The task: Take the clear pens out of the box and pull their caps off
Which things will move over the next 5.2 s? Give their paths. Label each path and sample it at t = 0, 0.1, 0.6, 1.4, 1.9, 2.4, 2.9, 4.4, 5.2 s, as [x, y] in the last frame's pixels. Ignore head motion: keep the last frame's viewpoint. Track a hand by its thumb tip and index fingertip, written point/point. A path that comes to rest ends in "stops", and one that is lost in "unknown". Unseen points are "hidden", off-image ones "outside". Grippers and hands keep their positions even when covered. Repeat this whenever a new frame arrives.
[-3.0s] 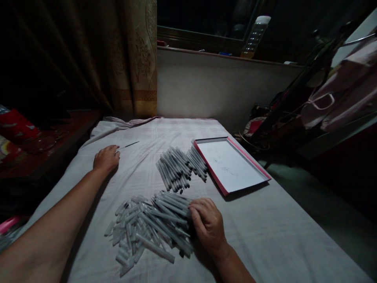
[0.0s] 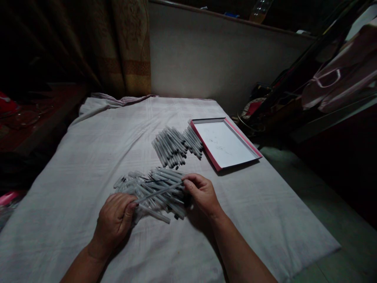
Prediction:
translucent gray pen: [160, 192] [160, 193] [159, 192] [150, 188] [155, 191] [129, 180] [143, 187] [153, 200] hidden
left hand: [131, 204]/[137, 203] [132, 204]/[137, 203] [133, 204]/[138, 204] [125, 201]/[129, 207] [127, 204]/[132, 207] [103, 195]/[107, 197] [116, 201]/[121, 200] [131, 200]/[132, 207] [130, 194]/[132, 187]
right hand: [182, 182]/[181, 182] [183, 182]/[181, 182] [182, 183]/[181, 180] [186, 182]/[183, 181] [181, 183]/[177, 181] [198, 170]/[198, 171] [182, 186]/[180, 189] [169, 200]/[166, 204] [176, 187]/[173, 184]

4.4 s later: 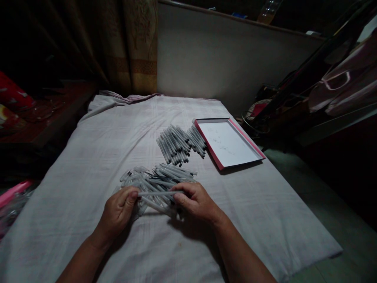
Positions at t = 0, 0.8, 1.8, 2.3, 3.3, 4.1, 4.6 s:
translucent gray pen: hidden hidden [181, 146] [161, 182] [162, 185] [162, 184] [152, 182]
left hand: [138, 192]/[138, 200] [136, 187]/[138, 181] [135, 187]/[137, 181] [138, 190]/[138, 178] [137, 195]/[140, 192] [138, 195]/[141, 192] [127, 193]/[131, 193]
right hand: [173, 194]/[170, 198] [180, 182]/[176, 180] [185, 146]/[185, 148] [181, 177]/[181, 185] [183, 178]/[180, 176] [182, 180]/[180, 178] [186, 183]/[185, 183]

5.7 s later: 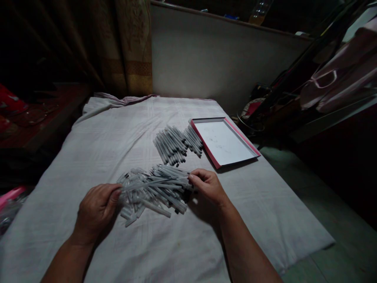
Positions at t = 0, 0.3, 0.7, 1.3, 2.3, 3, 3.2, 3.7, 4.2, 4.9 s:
translucent gray pen: [141, 182] [121, 175] [150, 190] [160, 194] hidden hidden hidden hidden hidden hidden
translucent gray pen: hidden hidden hidden hidden hidden hidden [175, 150] [155, 181] [157, 186] [154, 197]
left hand: [117, 191]/[120, 189] [97, 185]/[98, 184] [133, 196]/[134, 191] [141, 200]/[138, 210] [125, 189]/[127, 180] [122, 185]/[125, 181] [121, 186]/[125, 181] [134, 192]/[133, 178] [132, 197]/[136, 191] [129, 207]/[133, 201]
right hand: [188, 177]/[189, 183] [188, 179]/[188, 186] [182, 181]/[193, 196] [180, 183]/[183, 195] [180, 180]/[177, 180] [175, 154]/[176, 156] [179, 152]/[178, 154] [178, 181]/[179, 184] [176, 185]/[177, 183] [176, 192]/[176, 192]

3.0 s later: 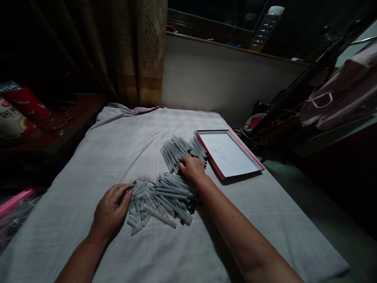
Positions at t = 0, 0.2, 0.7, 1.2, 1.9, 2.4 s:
translucent gray pen: hidden [182, 159] [164, 189] [165, 194] [162, 205] [161, 203]
left hand: [130, 192]/[133, 188] [130, 192]/[133, 187] [142, 199]/[142, 184] [141, 203]/[144, 198] [137, 214]/[141, 208] [135, 213]/[139, 213]
right hand: [181, 164]/[181, 166] [185, 162]/[184, 164] [186, 190]/[186, 193] [184, 194]/[184, 192] [184, 201]/[183, 201] [184, 200]/[181, 197]

